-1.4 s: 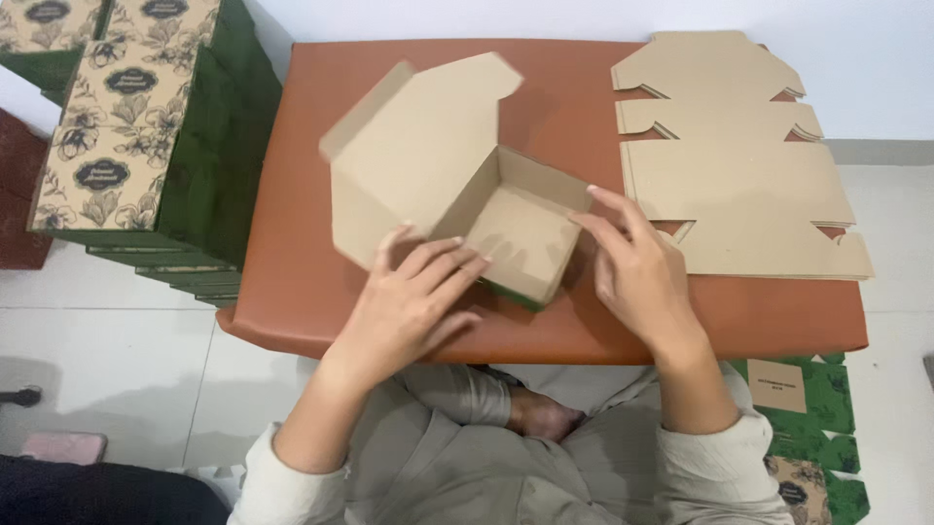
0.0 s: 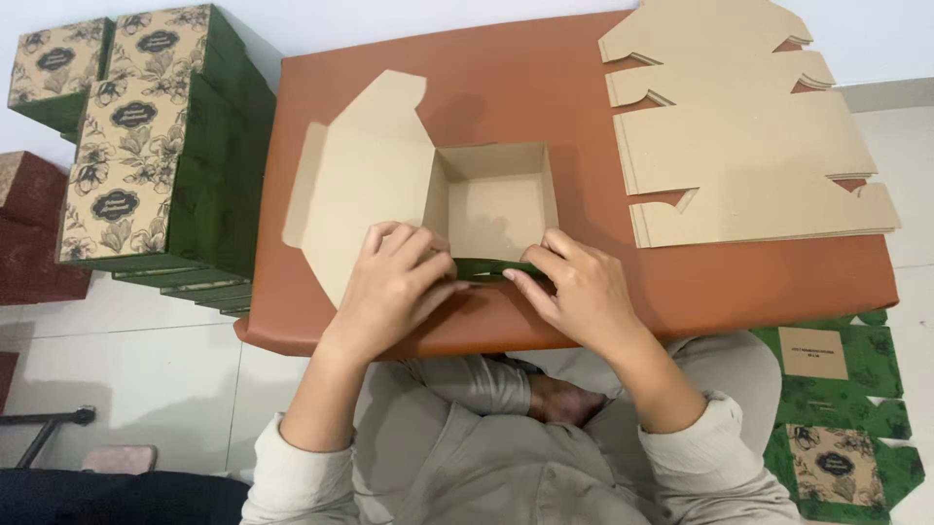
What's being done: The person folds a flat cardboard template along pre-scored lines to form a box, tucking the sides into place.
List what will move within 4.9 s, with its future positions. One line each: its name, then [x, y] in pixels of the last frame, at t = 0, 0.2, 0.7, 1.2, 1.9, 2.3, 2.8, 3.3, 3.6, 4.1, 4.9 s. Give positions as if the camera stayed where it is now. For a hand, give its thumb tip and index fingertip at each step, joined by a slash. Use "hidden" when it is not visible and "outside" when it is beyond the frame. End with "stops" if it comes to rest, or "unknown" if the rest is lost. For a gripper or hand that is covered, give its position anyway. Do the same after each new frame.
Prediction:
left hand: [455, 280]/[444, 277] [461, 273]/[448, 270] [468, 274]/[453, 275] [468, 274]/[455, 273] [471, 264]/[461, 266] [471, 269]/[460, 267] [466, 263]/[453, 265] [467, 265]/[456, 262] [461, 259]/[446, 259] [459, 261]/[447, 255] [442, 260]/[447, 255]
right hand: [516, 271]/[528, 273] [512, 274]/[528, 275] [511, 282]/[527, 278] [509, 284]/[525, 279] [508, 286]/[526, 281] [509, 285]/[528, 279] [506, 282]/[519, 268] [520, 267]/[509, 263] [516, 268]/[510, 274] [518, 265]/[514, 269] [516, 261]/[513, 266]

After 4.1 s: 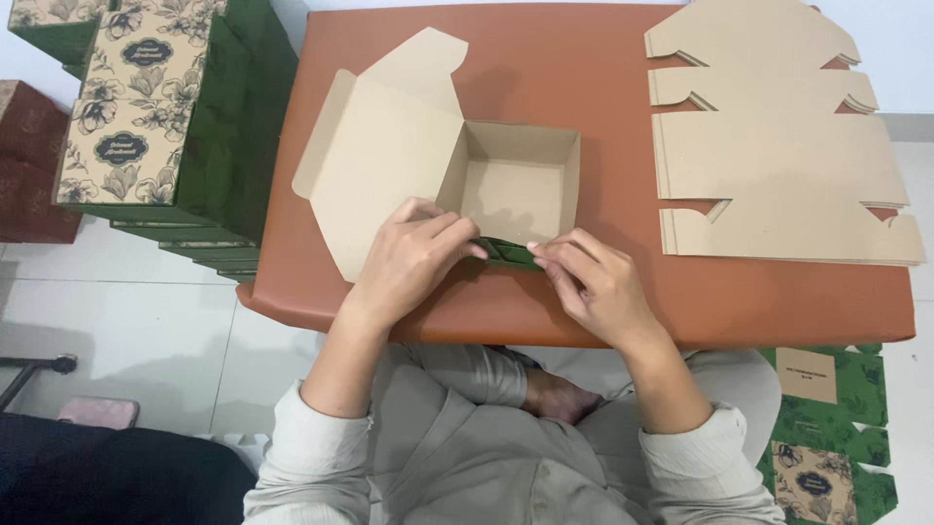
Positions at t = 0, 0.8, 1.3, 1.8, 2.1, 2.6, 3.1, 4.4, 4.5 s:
green and tan cardboard box with lid: [464, 178] [456, 177] [449, 171] [452, 171] [450, 170] [457, 168] [474, 151] [435, 156] [433, 156]
left hand: [481, 247]/[469, 240] [464, 244]/[469, 240] [464, 238]/[461, 228] [460, 235]/[458, 232] [472, 228]/[468, 230] [473, 230]/[469, 223] [504, 308]/[429, 212] [406, 177]/[497, 180] [414, 179]/[493, 183]
right hand: [542, 258]/[537, 262] [540, 254]/[536, 259] [526, 256]/[526, 220] [530, 240]/[515, 230] [532, 241]/[509, 232] [540, 240]/[522, 235] [509, 272]/[503, 230] [461, 223]/[467, 223] [464, 220]/[468, 202]

